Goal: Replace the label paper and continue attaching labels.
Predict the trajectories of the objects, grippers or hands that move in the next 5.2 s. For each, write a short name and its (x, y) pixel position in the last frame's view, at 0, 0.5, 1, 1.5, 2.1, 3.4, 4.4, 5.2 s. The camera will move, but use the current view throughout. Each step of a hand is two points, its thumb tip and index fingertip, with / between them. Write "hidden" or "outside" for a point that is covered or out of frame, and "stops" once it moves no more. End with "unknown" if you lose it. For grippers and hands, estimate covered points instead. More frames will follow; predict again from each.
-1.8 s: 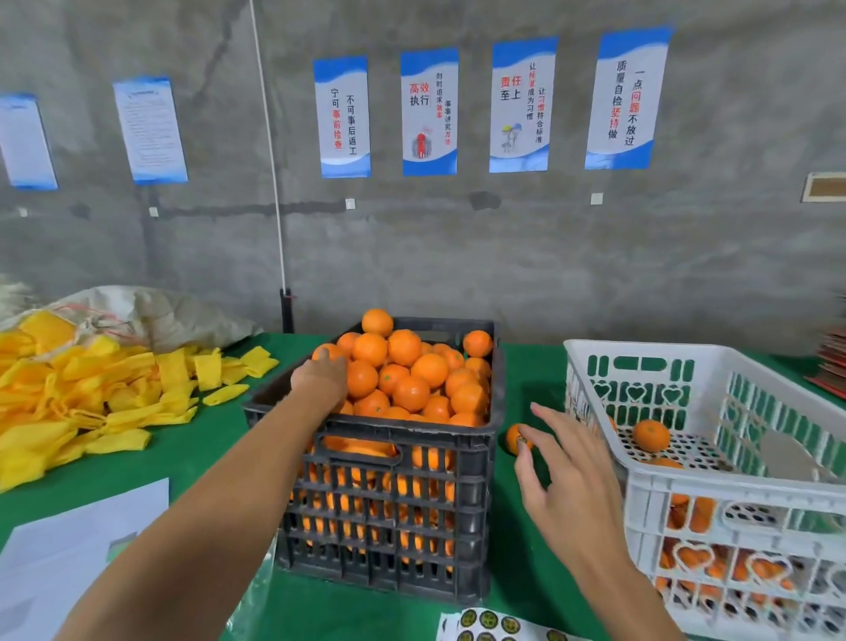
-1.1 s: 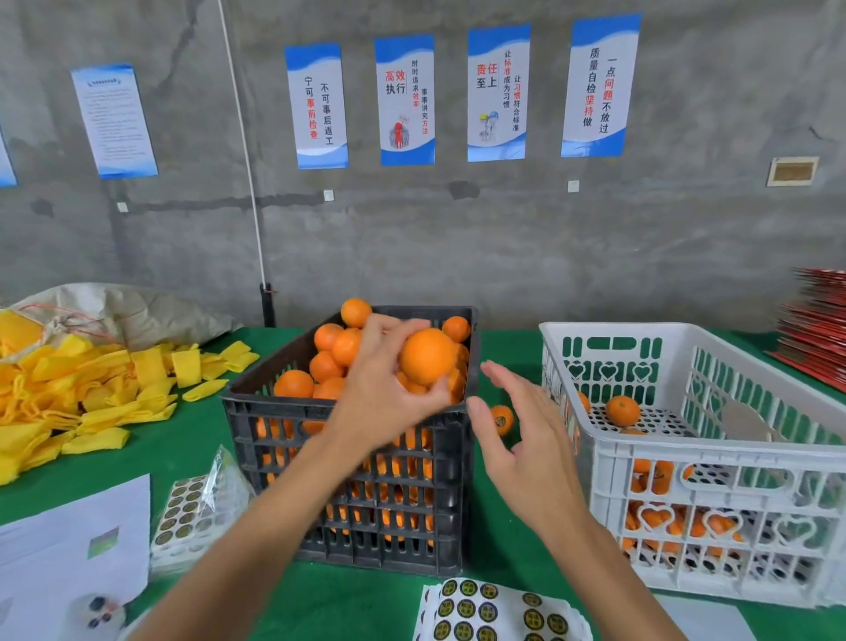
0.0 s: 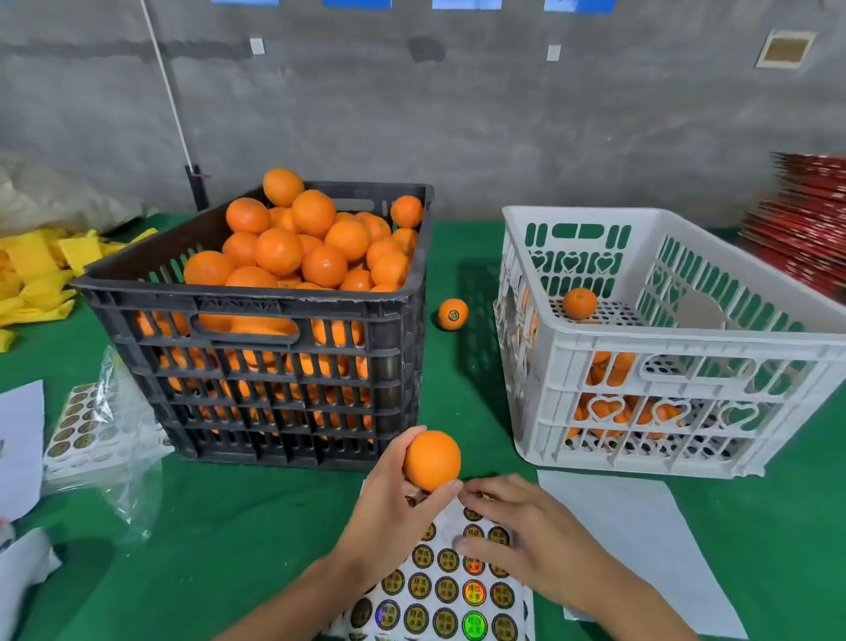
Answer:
orange: (432, 460) (433, 463) (456, 431) (615, 239) hidden hidden hidden hidden
orange: hidden hidden hidden hidden hidden (460, 423) (431, 474) (431, 477)
sheet of round holographic labels: (443, 575) (442, 587) (477, 615) (477, 615) (477, 615) (477, 615) (452, 622) outside
left hand: (459, 483)/(425, 423) (461, 487)/(428, 423) (485, 453)/(451, 386) (572, 276)/(594, 197) (274, 293)/(237, 232) (477, 444)/(461, 385) (454, 495)/(428, 440) (454, 495)/(428, 440)
right hand: (456, 545)/(451, 481) (463, 511)/(455, 509) (480, 419)/(477, 412) (601, 266)/(636, 222) (357, 334)/(372, 284) (449, 427)/(460, 386) (463, 546)/(452, 517) (466, 547)/(456, 522)

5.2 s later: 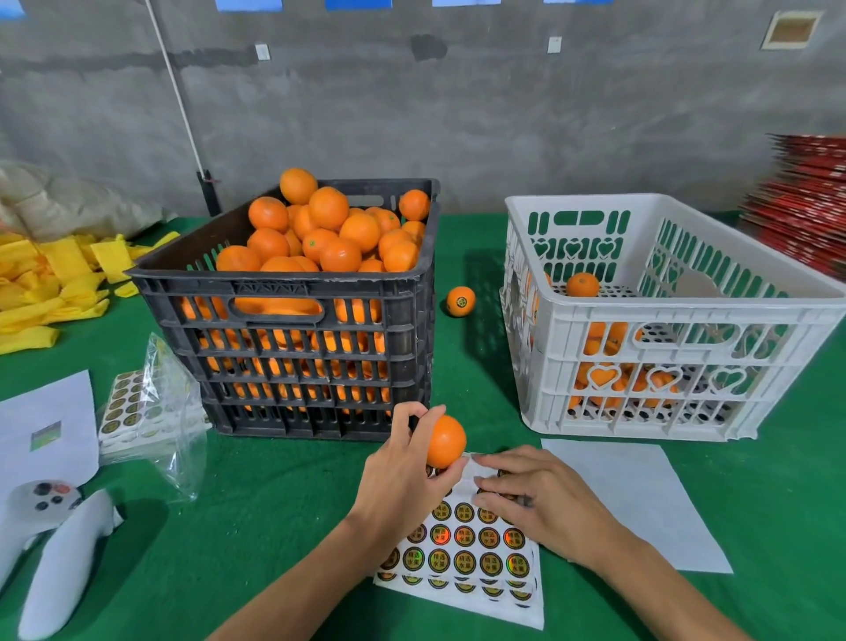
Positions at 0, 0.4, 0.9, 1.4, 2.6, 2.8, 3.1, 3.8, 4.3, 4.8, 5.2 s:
orange: (444, 441) (446, 438) (511, 284) hidden hidden hidden hidden hidden hidden hidden hidden
orange: hidden hidden hidden hidden (492, 320) (488, 395) (451, 420) (460, 425) (554, 263) hidden hidden
sheet of round holographic labels: (460, 535) (463, 449) (463, 449) (463, 449) (463, 449) (463, 449) (461, 504) (453, 444) stops
left hand: (466, 457)/(440, 410) (469, 455)/(446, 405) (504, 304)/(507, 249) (510, 212)/(501, 197) (496, 356)/(480, 287) (494, 428)/(483, 360) (471, 442)/(443, 393) (482, 452)/(454, 395) (540, 309)/(534, 221) (406, 241)/(400, 253) (285, 283)/(294, 253)
right hand: (478, 499)/(468, 481) (499, 437)/(490, 440) (498, 297)/(518, 256) (546, 243)/(542, 221) (493, 318)/(506, 283) (497, 395)/(497, 369) (473, 476)/(475, 445) (491, 419)/(484, 418) (533, 301)/(586, 249) (541, 269)/(536, 250) (439, 281)/(433, 265)

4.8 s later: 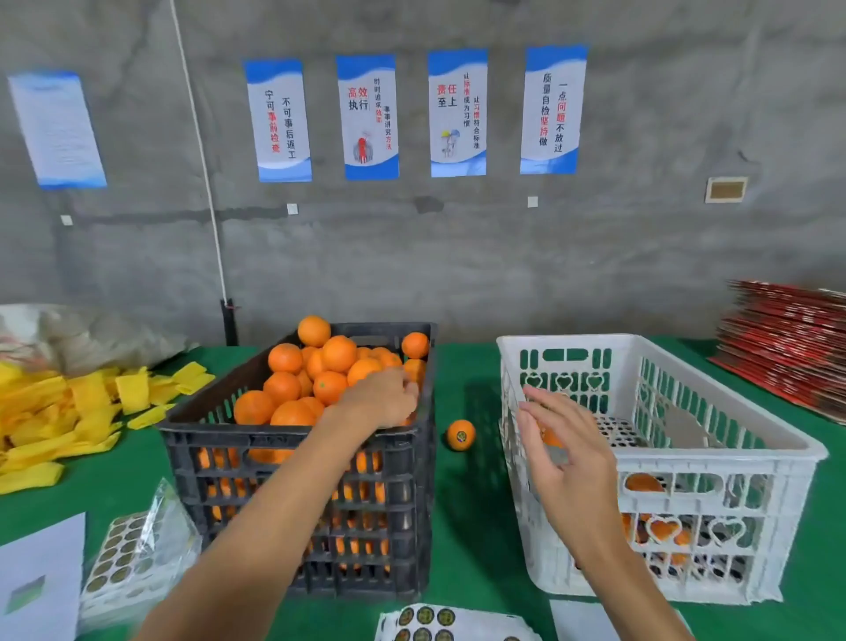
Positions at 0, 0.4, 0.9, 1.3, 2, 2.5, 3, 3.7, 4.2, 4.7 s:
orange: hidden hidden (460, 455) (465, 603) (467, 600) (479, 531) (575, 385) hidden hidden hidden
orange: (255, 408) (255, 408) (255, 408) (255, 408) (255, 408) (255, 408) (255, 408) (321, 379) (383, 351) (490, 564)
sheet of round holographic labels: (452, 625) (452, 625) (452, 625) (452, 625) outside (435, 629) stops
left hand: (407, 390)/(402, 399) (295, 427)/(306, 396) (479, 485)/(449, 418) (487, 627)/(464, 569) (486, 635)/(466, 572) (501, 559)/(478, 498) (559, 409)/(571, 357) (276, 404)/(268, 379) (403, 372)/(389, 320) (495, 592)/(490, 530)
right hand: (525, 425)/(520, 407) (436, 435)/(430, 419) (457, 478)/(479, 427) outside/(505, 607) outside/(498, 640) (496, 520)/(495, 512) (569, 399)/(589, 367) (387, 405)/(381, 388) (427, 398)/(429, 368) (487, 588)/(495, 529)

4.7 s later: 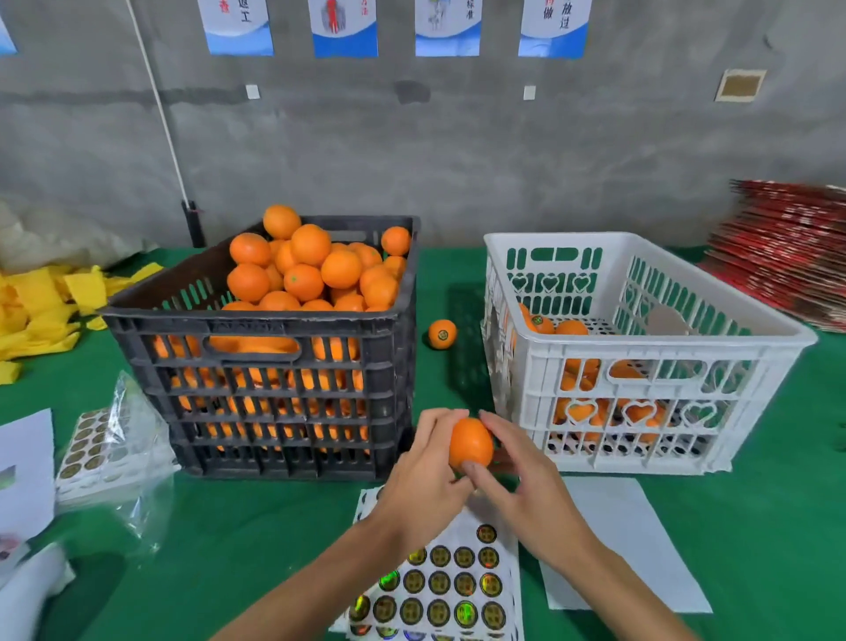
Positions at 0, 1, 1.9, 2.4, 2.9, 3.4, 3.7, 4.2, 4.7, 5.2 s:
orange: (469, 444) (442, 462) (444, 432) (535, 277) hidden hidden hidden hidden hidden hidden
orange: hidden hidden hidden hidden hidden hidden hidden (402, 352) (382, 486) (384, 496)
sheet of round holographic labels: (434, 562) (435, 557) (416, 494) (416, 494) (416, 494) (416, 494) (416, 494) (416, 494) (428, 572) (426, 575)
left hand: (473, 469)/(471, 414) (455, 482)/(433, 433) (463, 450)/(440, 400) (515, 301)/(531, 253) (352, 263)/(335, 257) (297, 348)/(255, 334) (303, 296)/(291, 284) (408, 376)/(390, 315) (409, 488)/(384, 464) (385, 468)/(381, 475)
right hand: (466, 464)/(476, 414) (461, 540)/(465, 511) (498, 421)/(496, 415) (532, 307)/(550, 260) (439, 292)/(425, 257) (366, 295)/(351, 267) (375, 288)/(362, 261) (387, 380)/(422, 310) (407, 543)/(403, 483) (405, 546)/(410, 509)

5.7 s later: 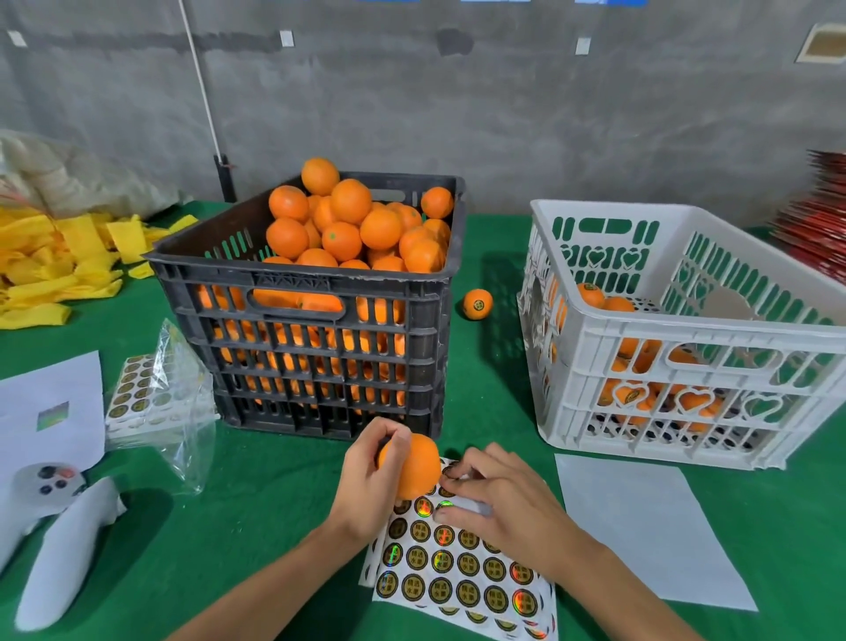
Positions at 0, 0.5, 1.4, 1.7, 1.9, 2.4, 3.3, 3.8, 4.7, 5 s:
orange: hidden hidden hidden hidden hidden (410, 193) (430, 442) (427, 436) (555, 325) hidden
sheet of round holographic labels: (459, 549) (467, 470) (467, 470) (467, 470) (467, 470) (467, 470) (454, 545) (457, 559) (497, 473) (497, 473)
left hand: (405, 429)/(410, 448) (419, 431)/(416, 448) (546, 235)/(539, 213) (362, 276)/(333, 281) (337, 305)/(323, 309) (430, 226)/(389, 181) (443, 467)/(425, 408) (450, 465)/(423, 407) (533, 339)/(548, 286) (591, 234)/(609, 201)
right hand: (434, 511)/(432, 474) (463, 441)/(456, 452) (591, 268)/(610, 231) (482, 275)/(481, 243) (465, 278)/(461, 247) (467, 268)/(476, 218) (440, 547)/(433, 470) (436, 510)/(432, 496) (543, 334)/(572, 292) (615, 242)/(624, 199)

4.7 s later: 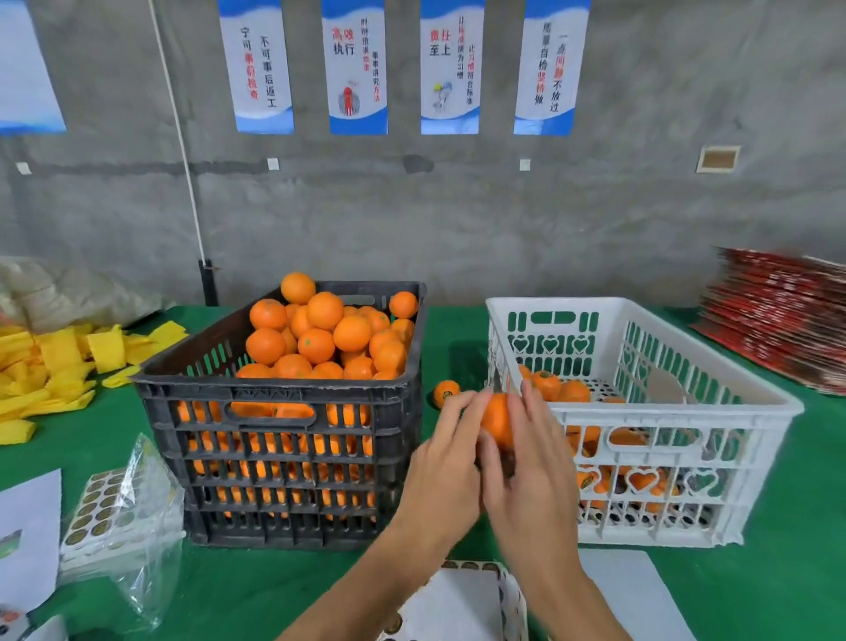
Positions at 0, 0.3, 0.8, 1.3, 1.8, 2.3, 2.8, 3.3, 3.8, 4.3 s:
orange: (325, 311) (325, 311) (325, 311) (372, 304) (440, 471) (383, 547) (402, 582) stops
sheet of round holographic labels: (447, 604) (447, 604) (447, 604) (447, 604) (447, 604) outside outside stops
left hand: (482, 435)/(491, 386) (523, 338)/(535, 311) (344, 368)/(372, 317) (363, 315)/(379, 292) (458, 507)/(438, 435) (400, 555)/(380, 506) (421, 592)/(410, 544) (414, 577)/(404, 549) stops
right hand: (488, 430)/(511, 390) (540, 347)/(543, 312) (419, 370)/(418, 336) (428, 363)/(430, 333) (416, 488)/(441, 428) (412, 611)/(412, 557) (431, 575)/(422, 563) (429, 586)/(423, 571) (425, 590)/(424, 566) (442, 546)/(438, 554)

